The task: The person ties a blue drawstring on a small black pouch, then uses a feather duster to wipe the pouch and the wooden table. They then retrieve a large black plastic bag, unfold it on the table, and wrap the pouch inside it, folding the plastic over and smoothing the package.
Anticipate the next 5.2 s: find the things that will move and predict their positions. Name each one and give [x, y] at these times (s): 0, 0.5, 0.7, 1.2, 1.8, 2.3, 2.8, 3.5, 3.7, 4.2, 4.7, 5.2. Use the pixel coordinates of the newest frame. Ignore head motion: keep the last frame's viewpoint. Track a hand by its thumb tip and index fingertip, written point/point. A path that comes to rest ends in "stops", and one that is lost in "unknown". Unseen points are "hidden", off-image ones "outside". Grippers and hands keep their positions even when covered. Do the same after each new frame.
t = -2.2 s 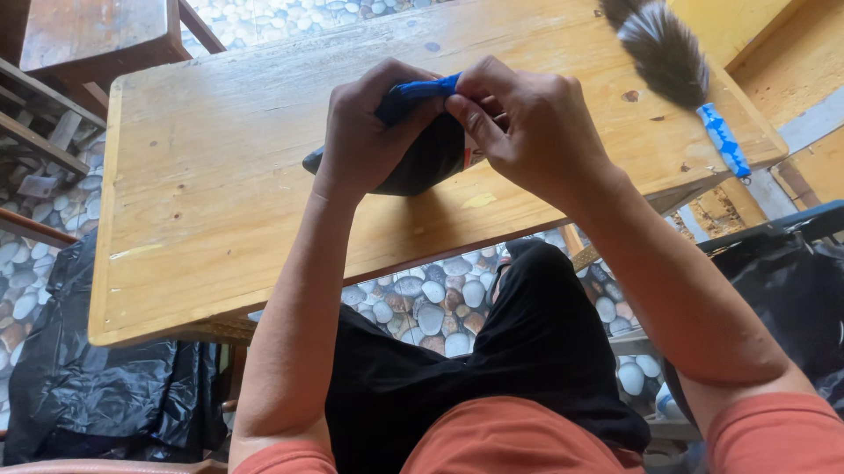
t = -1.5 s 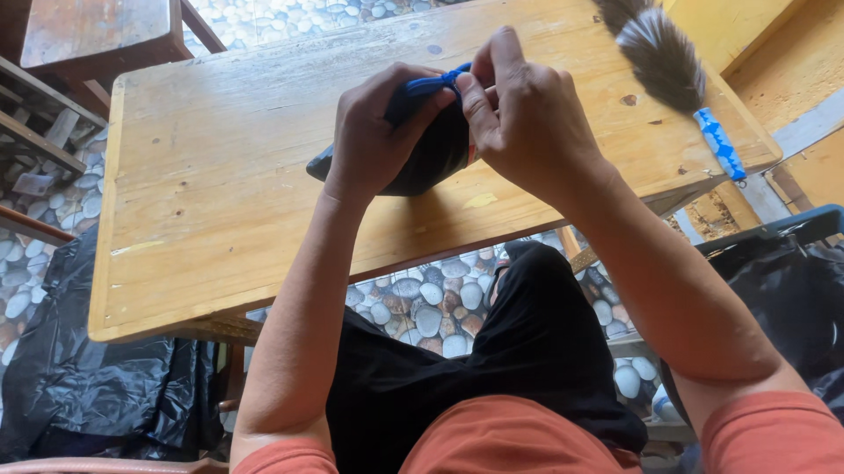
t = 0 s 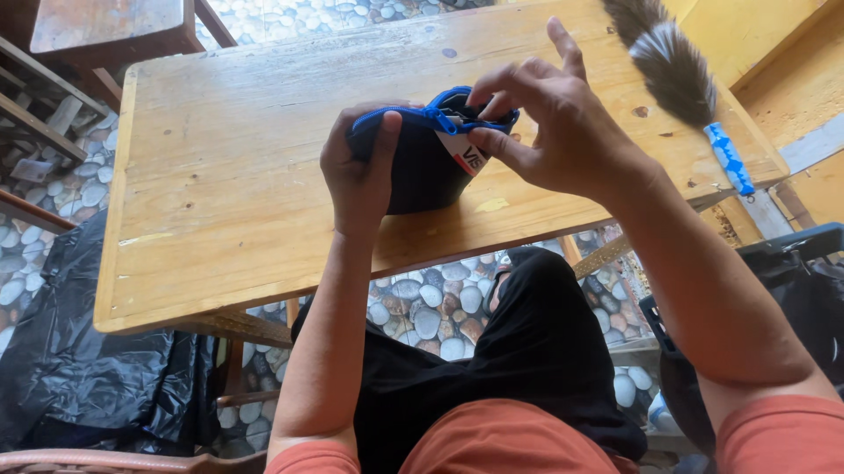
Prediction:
small black pouch with blue zipper: [430, 155] [420, 160] [418, 164] [415, 163] [428, 169] [431, 174] [428, 174] [426, 177] [421, 178] [414, 171] [406, 170] [401, 171]
left hand: [396, 123]/[396, 124] [389, 129]/[393, 131] [389, 131]/[395, 134] [388, 132]/[392, 132] [438, 147]/[430, 116] [434, 162]/[430, 127] [414, 129]/[427, 117] [444, 168]/[429, 140] [443, 166]/[426, 146] [429, 154]/[421, 133] [416, 150]/[419, 131] [407, 145]/[419, 132]
right hand: [472, 147]/[473, 121] [461, 153]/[458, 149] [465, 163]/[456, 131] [465, 139]/[464, 130] [454, 136]/[450, 128] [455, 147]/[449, 130] [456, 146]/[453, 134] [451, 149]/[450, 137] [442, 156]/[447, 142] [435, 142]/[421, 116] [437, 141]/[434, 132] [419, 156]/[444, 129]

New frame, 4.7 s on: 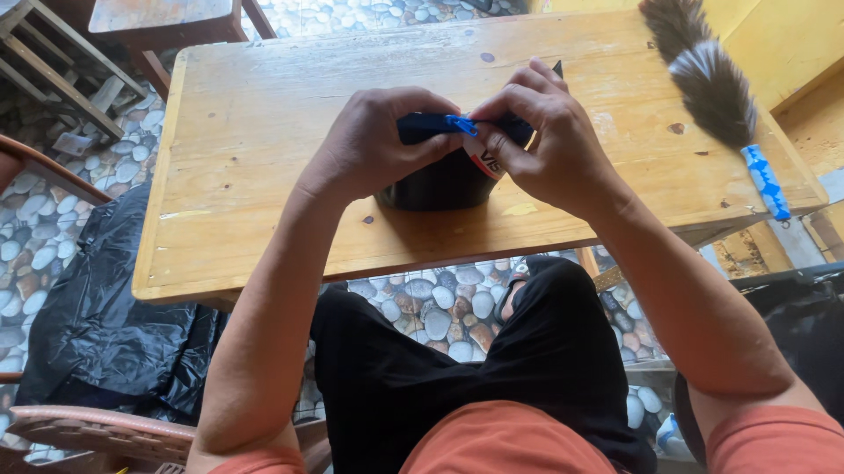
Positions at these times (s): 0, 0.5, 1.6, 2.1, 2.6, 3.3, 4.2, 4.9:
small black pouch with blue zipper: [446, 166] [440, 167] [442, 165] [451, 160] [458, 163] [483, 115] [474, 122] [470, 133]
left hand: [458, 147]/[462, 129] [448, 142]/[461, 130] [449, 141]/[451, 127] [461, 135]/[463, 123] [454, 136]/[453, 127] [418, 112]/[432, 126] [412, 75]/[409, 74] [435, 104]/[420, 76]
right hand: [479, 140]/[477, 131] [461, 154]/[489, 128] [503, 113]/[522, 115] [546, 112]/[551, 115] [582, 92]/[579, 100] [550, 118]/[544, 134] [506, 87]/[516, 123] [528, 75]/[537, 64]

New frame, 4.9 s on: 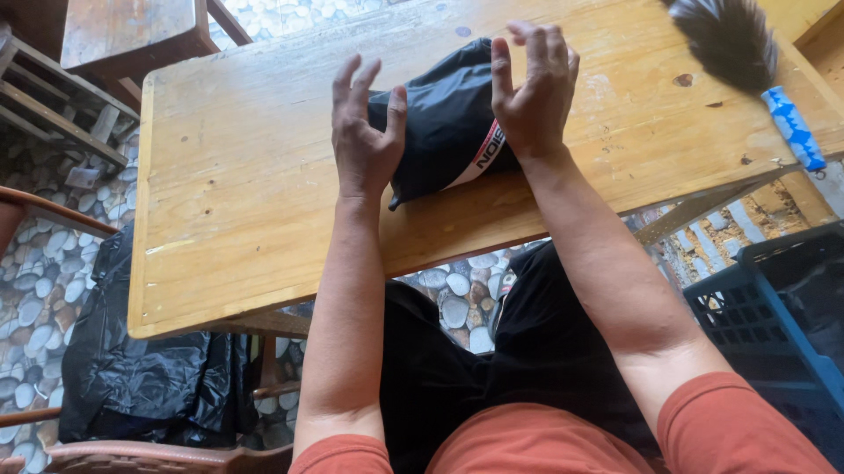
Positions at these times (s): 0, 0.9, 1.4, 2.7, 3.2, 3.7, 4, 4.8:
small black pouch with blue zipper: [446, 124] [446, 108] [444, 90] [442, 104] [440, 99] [443, 94] [442, 99] [455, 87]
feather duster with blue handle: [735, 47] [735, 47] [735, 47] [735, 47] [723, 37] [580, 54] [556, 64] [574, 79]
left hand: [402, 98]/[383, 70] [410, 121]/[394, 110] [412, 125]/[402, 116] [393, 109]/[399, 138] [413, 124]/[378, 77] [424, 132]/[368, 98] [425, 131]/[370, 98] [430, 95]/[402, 65]
right hand: [499, 50]/[509, 37] [477, 95]/[528, 62] [478, 109]/[501, 50] [549, 69]/[563, 59] [757, 89]/[774, 77] [650, 112]/[631, 82] [637, 134]/[620, 98] [647, 150]/[631, 123]

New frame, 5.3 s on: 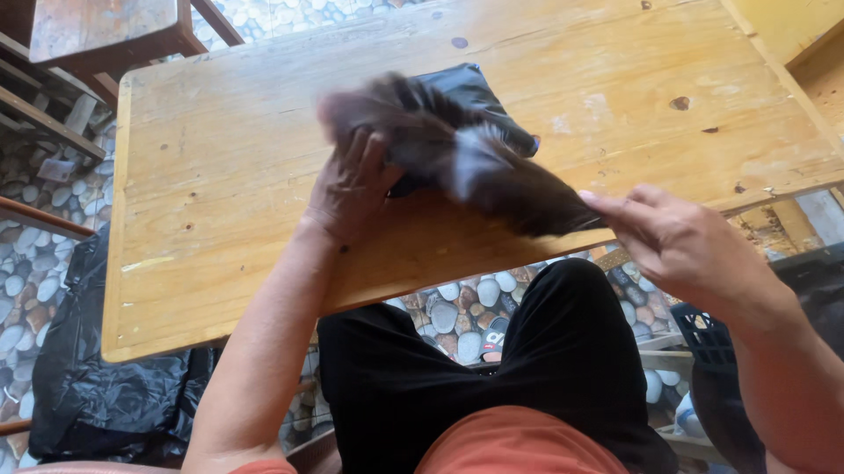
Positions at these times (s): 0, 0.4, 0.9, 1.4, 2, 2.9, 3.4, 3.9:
small black pouch with blue zipper: [459, 108] [433, 137] [394, 93] [413, 117] [411, 134] [610, 159] outside outside
feather duster with blue handle: [494, 178] [524, 132] [614, 66] [633, 70] stops
left hand: [387, 174]/[399, 173] [392, 166]/[422, 153] [367, 145]/[335, 106] [360, 92]/[378, 93] [351, 92]/[355, 123] [520, 122]/[521, 127] outside outside
right hand: [613, 239]/[585, 196] [633, 196]/[604, 156] [659, 129]/[655, 104] [449, 82]/[484, 115] [447, 98]/[449, 104] [714, 158]/[713, 80] unknown

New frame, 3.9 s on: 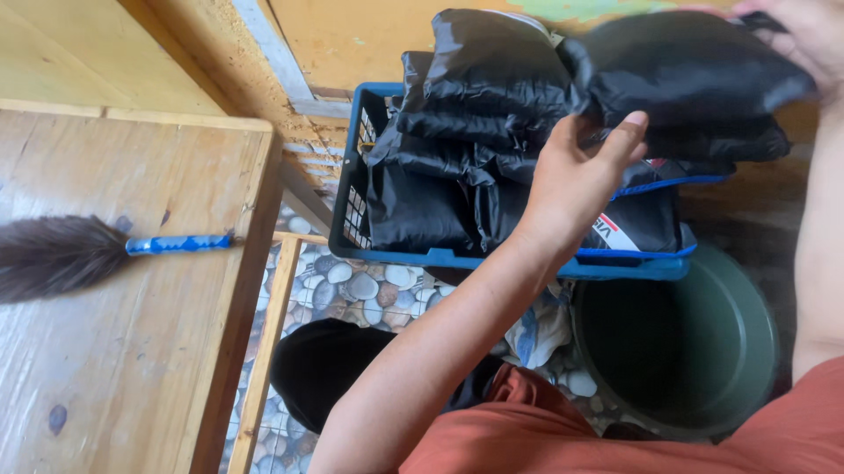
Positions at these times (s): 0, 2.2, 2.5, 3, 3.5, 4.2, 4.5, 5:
left hand: [640, 123]/[632, 122] outside outside outside outside outside outside outside
right hand: [741, 12]/[738, 15] outside outside outside outside outside outside outside

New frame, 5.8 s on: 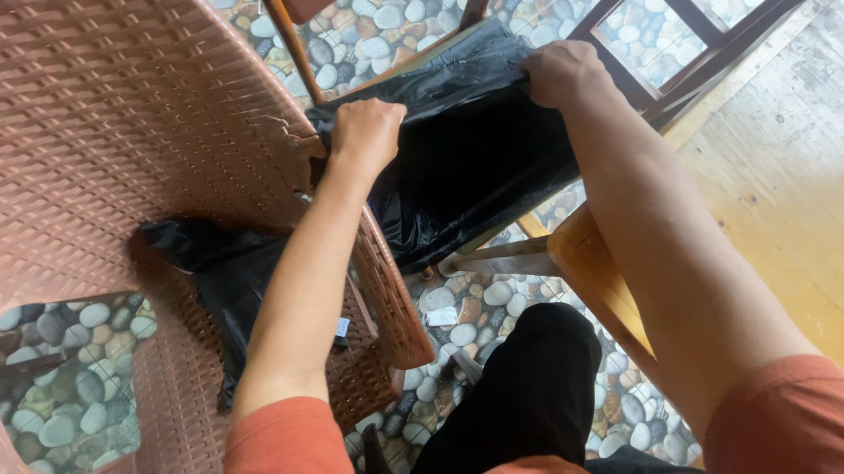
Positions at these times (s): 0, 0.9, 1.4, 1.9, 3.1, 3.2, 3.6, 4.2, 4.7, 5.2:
large folded black plastic sheet: [442, 86] hidden outside outside outside outside outside outside outside outside
left hand: [382, 135]/[397, 139] [573, 14]/outside outside outside [785, 319]/outside [763, 308]/[809, 320] [772, 324]/outside outside outside [832, 309]/outside

